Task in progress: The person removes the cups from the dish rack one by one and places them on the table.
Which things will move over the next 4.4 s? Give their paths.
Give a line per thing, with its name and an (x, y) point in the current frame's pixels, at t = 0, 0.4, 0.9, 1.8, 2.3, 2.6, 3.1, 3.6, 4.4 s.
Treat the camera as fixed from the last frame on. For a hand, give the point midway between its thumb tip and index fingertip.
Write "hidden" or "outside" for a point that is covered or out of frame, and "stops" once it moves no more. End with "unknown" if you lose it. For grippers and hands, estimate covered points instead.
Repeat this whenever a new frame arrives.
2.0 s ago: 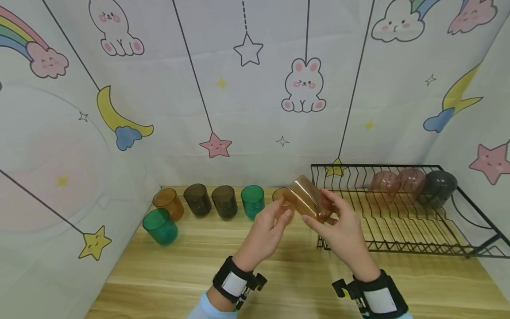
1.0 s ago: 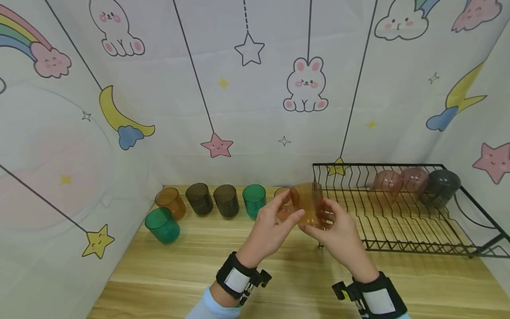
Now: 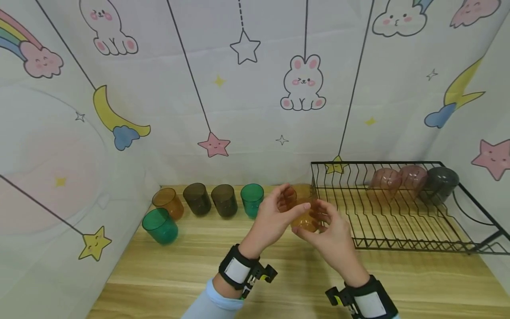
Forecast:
amber translucent cup: (303, 207) (302, 208) (301, 206) (222, 198) (194, 216) (190, 219) stops
left hand: (293, 192) (295, 194) (291, 194) (217, 191) (191, 206) (187, 210) (183, 212) (181, 210) (237, 192)
right hand: (299, 212) (299, 213) (303, 212) (335, 210) (339, 213) (338, 211) (337, 213) (337, 212) (365, 183)

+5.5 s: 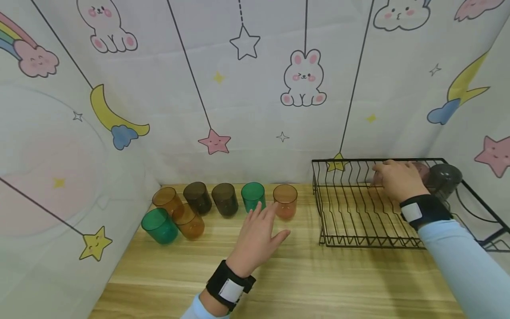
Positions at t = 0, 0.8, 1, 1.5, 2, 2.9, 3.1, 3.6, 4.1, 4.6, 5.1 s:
pink translucent cup: (382, 179) (371, 177) (363, 179) (339, 185) (321, 190) (308, 194) (307, 195) (306, 199) (304, 200) (268, 195) (226, 205)
left hand: (279, 215) (272, 210) (271, 207) (274, 208) (276, 201) (288, 186) (290, 187) (296, 188) (296, 190) (263, 188) (220, 199)
right hand: (371, 175) (367, 178) (363, 181) (338, 188) (318, 191) (301, 198) (300, 200) (298, 205) (297, 205) (310, 198) (320, 196)

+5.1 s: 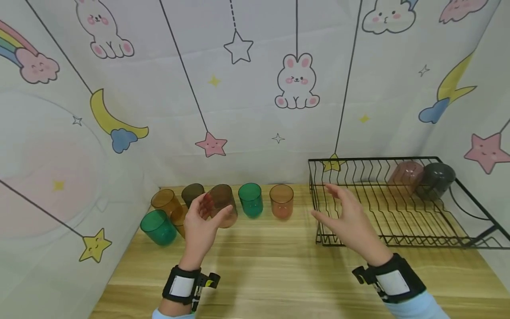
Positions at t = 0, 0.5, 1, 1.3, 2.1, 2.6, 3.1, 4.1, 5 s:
pink translucent cup: (221, 206) (203, 214) (216, 220) stops
pink translucent cup: (406, 176) (406, 176) (406, 176) (406, 176) (406, 176) (406, 176) (403, 177) (396, 177) (395, 175)
left hand: (216, 200) (201, 206) (213, 212) (213, 214) (213, 216) (214, 200) (250, 196) (277, 213) (278, 215)

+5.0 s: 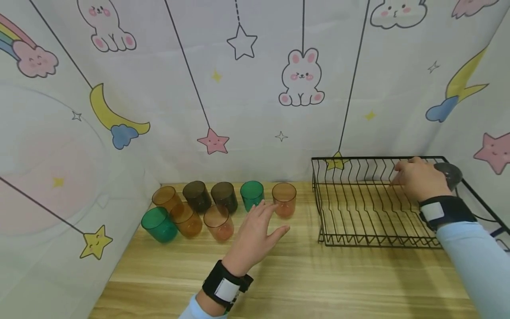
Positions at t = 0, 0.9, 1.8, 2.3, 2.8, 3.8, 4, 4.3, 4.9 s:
pink translucent cup: (401, 175) (355, 180) (311, 190) (309, 193) (305, 199) (302, 205) (302, 206) (303, 207) (282, 203)
left hand: (279, 215) (280, 213) (287, 203) (291, 199) (291, 197) (299, 199) (299, 200) (300, 199) (278, 198)
right hand: (388, 177) (353, 181) (309, 192) (304, 197) (302, 203) (294, 211) (294, 211) (296, 211) (307, 207)

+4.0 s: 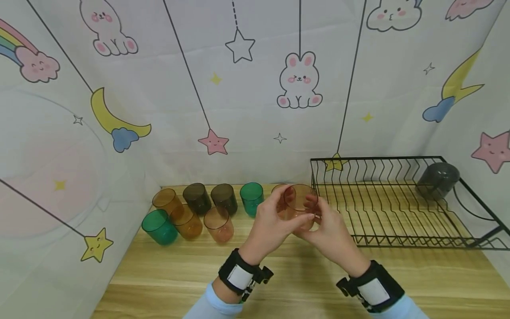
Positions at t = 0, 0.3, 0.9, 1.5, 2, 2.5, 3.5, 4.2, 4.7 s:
pink translucent cup: (300, 207) (301, 208) (281, 205) (255, 223) (253, 224) stops
dark gray translucent cup: (437, 181) (437, 181) (437, 181) (437, 181) (437, 181) (437, 181) (437, 181) (424, 175) (419, 176)
left hand: (298, 201) (299, 201) (277, 199) (253, 214) (250, 216) (246, 213) (281, 210) (289, 216) (290, 218)
right hand: (294, 212) (295, 212) (306, 208) (311, 208) (310, 209) (312, 207) (381, 176) (408, 163) (414, 171)

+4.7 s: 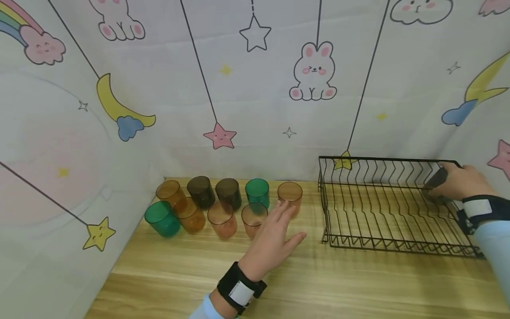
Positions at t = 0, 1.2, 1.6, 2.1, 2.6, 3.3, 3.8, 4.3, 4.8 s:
dark gray translucent cup: (437, 183) (415, 187) (380, 190) (349, 195) (326, 199) (325, 203) (324, 205) (321, 204) (317, 209)
left hand: (294, 219) (292, 217) (292, 216) (297, 213) (298, 209) (296, 201) (300, 201) (301, 195) (306, 195)
right hand: (429, 176) (406, 180) (372, 183) (345, 191) (327, 197) (320, 203) (317, 205) (315, 206) (310, 210)

